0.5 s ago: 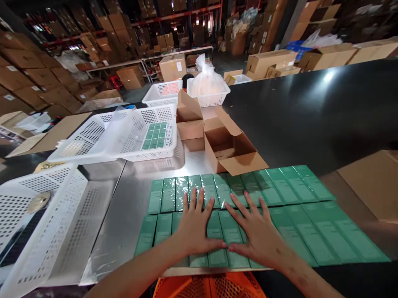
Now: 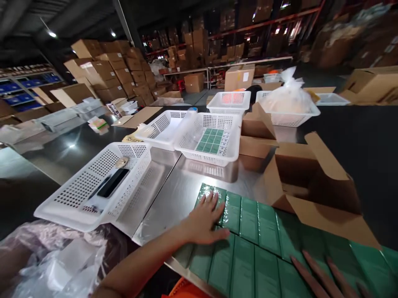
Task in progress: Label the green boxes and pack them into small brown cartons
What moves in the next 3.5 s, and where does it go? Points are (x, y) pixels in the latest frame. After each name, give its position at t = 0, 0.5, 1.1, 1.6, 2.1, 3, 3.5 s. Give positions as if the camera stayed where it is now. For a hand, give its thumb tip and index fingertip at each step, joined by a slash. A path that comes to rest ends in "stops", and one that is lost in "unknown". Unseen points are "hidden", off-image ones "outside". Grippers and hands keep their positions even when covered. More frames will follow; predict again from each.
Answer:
small open brown carton: (308, 189) (308, 189) (290, 170) (263, 163) (263, 163) (289, 175) (218, 109)
sheet of green labels: (210, 141) (210, 141) (210, 141) (215, 139) (219, 136) (189, 179) (160, 219)
left hand: (230, 238)/(223, 201) (189, 192)/(192, 189) (196, 180)/(200, 190) stops

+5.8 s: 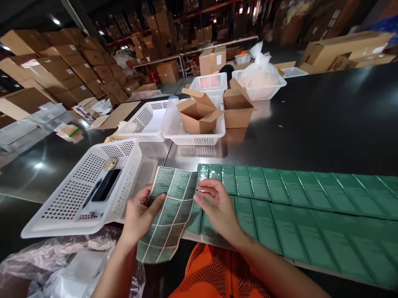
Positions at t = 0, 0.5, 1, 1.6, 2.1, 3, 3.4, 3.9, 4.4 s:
sheet of green labels: (168, 214) (171, 218) (172, 210) (176, 210) (177, 215) (155, 267) (163, 275) (164, 276) (165, 272)
green label: (191, 187) (188, 198) (187, 201) (192, 202) (191, 204) (192, 211) stops
green label: (178, 184) (174, 195) (171, 197) (176, 200) (175, 206) hidden hidden hidden hidden
green label: (164, 180) (159, 190) (156, 194) (159, 196) (157, 204) hidden hidden hidden hidden
left hand: (164, 195)/(163, 188) (162, 203)/(162, 197) (163, 202)/(161, 194) (166, 204)/(163, 197) (162, 200)/(157, 195) (181, 217)/(183, 223) (188, 221)/(184, 234) (189, 221)/(182, 234) (189, 222)/(181, 231)
right hand: (196, 195)/(201, 185) (194, 193)/(196, 184) (191, 196)/(192, 191) (198, 192)/(196, 196) (195, 199)/(196, 187) (197, 199)/(198, 201) (197, 200)/(198, 203) (199, 202)/(199, 205) (199, 203)/(201, 200)

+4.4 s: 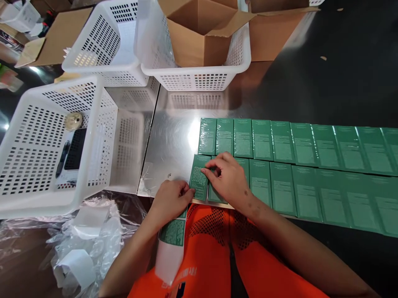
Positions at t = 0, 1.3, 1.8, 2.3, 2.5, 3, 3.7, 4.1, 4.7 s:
sheet of green labels: (172, 244) (202, 191) (197, 193) (186, 191) (176, 200) (192, 250) (194, 250) (194, 252) (185, 184)
green label: hidden (205, 182) (197, 184) (194, 197) (204, 244) (215, 183) (214, 185) (214, 186) hidden
green label: hidden (189, 173) (180, 185) (177, 176) (162, 180) hidden hidden hidden (164, 173)
left hand: (193, 190)/(185, 201) (205, 178)/(193, 168) (191, 181)/(179, 187) (170, 167)/(171, 165) (154, 174)/(158, 174) (214, 193)/(203, 207) (213, 194)/(204, 209) (213, 195)/(204, 210) (155, 157)/(161, 161)
right hand: (204, 168)/(207, 165) (217, 187)/(224, 170) (209, 184)/(209, 176) (207, 209)/(201, 218) (241, 246)/(233, 255) (227, 171)/(227, 172) (221, 171)/(224, 174) (223, 171)/(227, 147) (199, 191)/(200, 165)

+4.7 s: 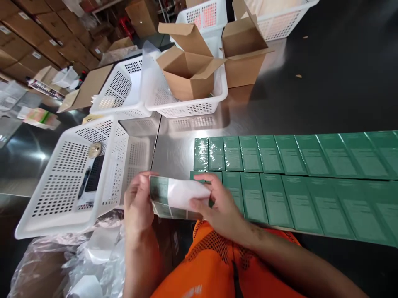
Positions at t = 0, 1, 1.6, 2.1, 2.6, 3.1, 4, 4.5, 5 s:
sheet of green labels: (177, 197) (182, 198) (176, 223) (197, 200) (199, 196) (194, 198) (190, 206) (199, 211) (172, 250)
green label: (159, 189) (180, 191) (209, 159) (202, 156) (203, 159) (202, 156) stops
green label: hidden hidden hidden hidden hidden hidden (211, 205) (218, 206) (254, 206)
green label: hidden hidden hidden hidden hidden hidden (190, 208) (196, 202) hidden
left hand: (151, 176)/(158, 178) (173, 184)/(182, 181) (186, 171)/(187, 181) (196, 164)/(193, 175) (196, 164)/(194, 175) (193, 165)/(189, 175) (170, 203)/(163, 187) (170, 189)/(170, 199) (192, 182)/(194, 205)
right hand: (191, 204)/(191, 180) (190, 202)/(190, 206) (213, 149)/(218, 151) (203, 146)/(205, 147) (203, 147)/(206, 149) (206, 141)/(212, 134) (210, 205)/(208, 186) (224, 198)/(219, 198) (262, 202)/(261, 204)

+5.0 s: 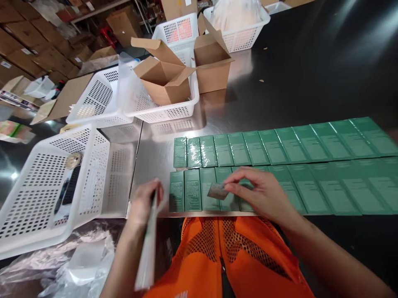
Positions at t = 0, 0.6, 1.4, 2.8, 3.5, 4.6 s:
sheet of green labels: (148, 244) (184, 261) (183, 261) (178, 216) (180, 210) (178, 210)
green label: (218, 192) (209, 192) stops
left hand: (167, 179)/(171, 201) (205, 202)/(199, 215) (206, 201)/(195, 218) (192, 162)/(186, 173) (190, 161)/(189, 170) (185, 154)/(184, 168)
right hand: (223, 187)/(224, 190) (209, 180)/(212, 182) (212, 176)/(212, 156) (198, 142)/(199, 144) (197, 144)/(198, 146) (196, 163)/(194, 140)

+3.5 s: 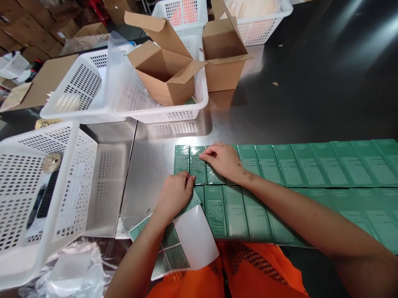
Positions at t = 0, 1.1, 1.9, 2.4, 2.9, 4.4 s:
sheet of green labels: (180, 238) (178, 238) (199, 238) (176, 249) (199, 242) (203, 237)
green label: hidden hidden (203, 193) (242, 206) (216, 169) (218, 171)
left hand: (192, 176)/(191, 186) (188, 169)/(185, 184) (200, 178)/(197, 190) (183, 178)/(182, 187) (209, 180)/(205, 191) (182, 166)/(178, 169)
right hand: (201, 155)/(202, 157) (199, 178)/(199, 151) (213, 202)/(207, 201) (256, 192)/(256, 194) (219, 157)/(220, 158) (224, 215)/(224, 174)

